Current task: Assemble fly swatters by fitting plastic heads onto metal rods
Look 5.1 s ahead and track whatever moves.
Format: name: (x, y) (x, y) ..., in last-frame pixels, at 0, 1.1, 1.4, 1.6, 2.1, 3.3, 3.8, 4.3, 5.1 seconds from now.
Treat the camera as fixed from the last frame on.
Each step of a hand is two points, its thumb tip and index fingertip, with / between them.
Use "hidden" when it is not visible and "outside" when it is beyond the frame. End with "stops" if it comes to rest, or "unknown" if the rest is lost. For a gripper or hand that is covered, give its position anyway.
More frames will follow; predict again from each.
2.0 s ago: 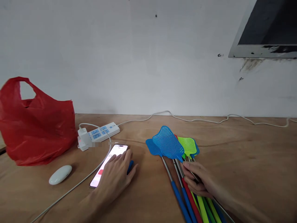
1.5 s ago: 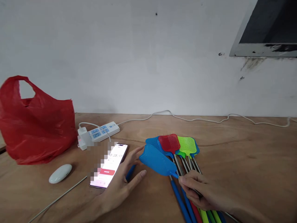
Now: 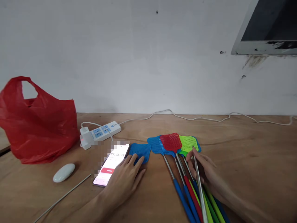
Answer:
metal rod: (200, 185) (152, 190) (141, 192) (141, 196) (145, 189) stops
blue swatter head: (155, 144) (155, 144) (155, 144) (155, 144) (155, 144) (158, 124) (180, 123) (196, 125) (214, 142)
metal rod: (169, 167) (169, 167) (169, 167) (169, 167) (169, 167) (174, 151) (185, 154) (194, 158) (181, 160)
blue handle grip: (183, 201) (183, 201) (183, 201) (183, 201) (183, 201) (195, 188) (192, 193) (190, 198) (156, 173)
left hand: (144, 168)/(146, 159) (147, 174)/(150, 166) (148, 178)/(151, 173) (150, 179)/(151, 171) (141, 179)/(155, 165) (142, 179)/(156, 168) (143, 178)/(155, 165) (146, 176)/(157, 169) (150, 179)/(153, 175)
right hand: (191, 148)/(188, 162) (179, 165)/(176, 163) (179, 172)/(175, 174) (178, 174)/(175, 176) (176, 188)/(173, 188) (182, 164)/(178, 159) (185, 161)/(182, 152) (194, 150)/(188, 152) (190, 157)/(187, 155)

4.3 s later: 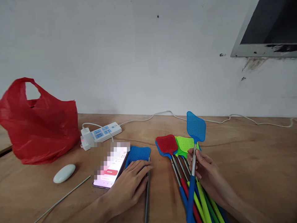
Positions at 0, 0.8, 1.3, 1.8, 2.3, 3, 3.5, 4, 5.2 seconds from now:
blue swatter head: (196, 127) (214, 143) (209, 132) (199, 132) (188, 132) (180, 138) (174, 140) (171, 142) (148, 154)
metal rod: (194, 160) (182, 161) (184, 163) (185, 173) (199, 185) (206, 187) (208, 189) (208, 190) (192, 174)
blue handle grip: (191, 199) (156, 174) (149, 183) hidden hidden hidden hidden hidden (133, 185)
left hand: (146, 177)/(157, 170) (150, 180)/(153, 177) (144, 187)/(143, 190) (142, 175)/(138, 183) (142, 171)/(138, 180) (140, 167)/(135, 178) (141, 168)/(138, 175) (145, 174)/(147, 174) (143, 152)/(139, 158)
right hand: (195, 151)/(189, 154) (190, 158)/(187, 157) (198, 149)/(194, 146) (193, 151)/(188, 151) (190, 153)/(186, 159) (188, 153)/(183, 163) (187, 155)/(180, 163) (186, 158)/(182, 159) (194, 176)/(183, 173)

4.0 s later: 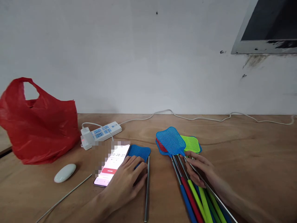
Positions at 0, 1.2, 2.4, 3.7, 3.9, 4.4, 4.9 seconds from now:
metal rod: (148, 189) (148, 189) (148, 189) (148, 189) (148, 189) (149, 191) (159, 189)
blue swatter head: (171, 141) (149, 153) (153, 154) (144, 149) stops
metal rod: (209, 188) (193, 173) (180, 181) (189, 181) (183, 182) (179, 191) (166, 189)
left hand: (145, 173)/(147, 173) (142, 151)/(139, 157) (144, 144)/(140, 150) (147, 159)/(148, 151) (147, 164)/(150, 153) (141, 184)/(144, 183) (147, 193)/(161, 180)
right hand: (186, 157)/(183, 158) (194, 174)/(183, 172) (181, 180)/(189, 200) (185, 144)/(184, 154) (178, 154)/(175, 149) (175, 174)/(168, 159) (180, 169)/(176, 168)

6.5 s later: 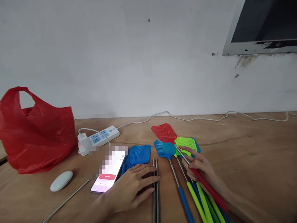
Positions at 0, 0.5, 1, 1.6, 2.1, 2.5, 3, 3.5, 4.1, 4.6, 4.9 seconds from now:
red swatter head: (164, 133) (181, 129) (210, 144) (202, 152) (198, 154) (227, 141) (221, 150) (235, 156) (205, 160) (239, 141) (212, 155)
metal rod: (183, 155) (189, 156) (179, 161) (172, 165) (164, 175) (182, 157) (174, 169) (177, 176) (170, 182) (157, 178) (170, 180)
red handle grip: (209, 189) (202, 194) (159, 173) (151, 177) (149, 186) (138, 187) (143, 184) (144, 189) (148, 196) (133, 197) (142, 197)
left hand: (153, 190)/(163, 181) (152, 185)/(160, 177) (151, 182)/(159, 176) (151, 181)/(150, 184) (155, 187)/(151, 198) (144, 187)/(142, 199) (153, 184)/(149, 195) (155, 189)/(148, 201) (163, 194)/(156, 211) (143, 196)/(144, 204) (154, 196)/(149, 210)
right hand: (186, 164)/(179, 149) (186, 149)/(183, 153) (187, 153)/(178, 158) (191, 149)/(181, 155) (184, 154)/(182, 168) (210, 140)/(215, 153) (206, 150)/(209, 165) (216, 159)/(216, 176) (192, 161)/(185, 173) (217, 142)/(219, 153) (195, 156)/(187, 166)

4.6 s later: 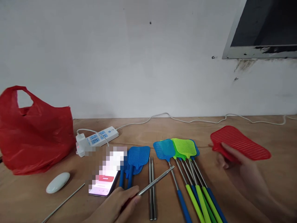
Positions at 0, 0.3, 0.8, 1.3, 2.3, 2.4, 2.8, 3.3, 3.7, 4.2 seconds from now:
red swatter head: (239, 144) (211, 157) (212, 157) (204, 160) (179, 133) (174, 134) (158, 151) (152, 175) (153, 169) (143, 164)
metal rod: (156, 180) (169, 182) (169, 179) (169, 179) (199, 187) (201, 186) (205, 191) (201, 200) (177, 184) (201, 185)
red handle grip: (131, 199) (141, 199) (147, 194) (150, 190) (138, 171) (134, 186) (132, 192) stops
left hand: (142, 198)/(142, 206) (153, 199)/(147, 212) (157, 192)/(153, 204) (161, 188)/(153, 205) (138, 169)/(132, 179) (137, 170)/(131, 180) (140, 158)/(142, 144) (141, 169)/(148, 157) (145, 161)/(141, 173) (139, 152)/(138, 156)
right hand: (217, 144)/(218, 155) (194, 159)/(187, 168) (192, 161)/(182, 169) (187, 163)/(176, 168) (184, 152)/(187, 168) (181, 152)/(183, 167) (179, 167)/(184, 186) (179, 183)/(195, 209) (173, 183)/(191, 207) (181, 159)/(174, 165)

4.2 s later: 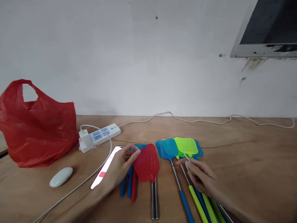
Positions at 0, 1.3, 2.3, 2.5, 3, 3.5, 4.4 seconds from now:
metal rod: (153, 198) (153, 198) (150, 190) (151, 191) stops
metal rod: (157, 198) (157, 198) (153, 190) (155, 191) stops
red swatter head: (147, 163) (144, 154) stops
metal rod: (207, 187) (189, 183) (156, 190) (157, 191) stops
blue swatter head: (167, 149) (167, 149) (167, 149) (168, 150) (170, 147) (185, 136) (155, 172)
metal rod with blue grip: (181, 191) (181, 191) (181, 191) (192, 205) (196, 205) (208, 193) (207, 211)
left hand: (142, 150)/(140, 155) (145, 166)/(148, 157) (146, 183)/(163, 177) (146, 186)/(162, 177) (146, 188)/(162, 178) (142, 166)/(151, 155) (148, 159)/(144, 172)
right hand: (186, 159)/(178, 165) (181, 169)/(187, 145) (179, 187)/(176, 189) (180, 187)/(184, 189) (187, 180)/(179, 174) (190, 159)/(181, 161) (179, 187)/(185, 212)

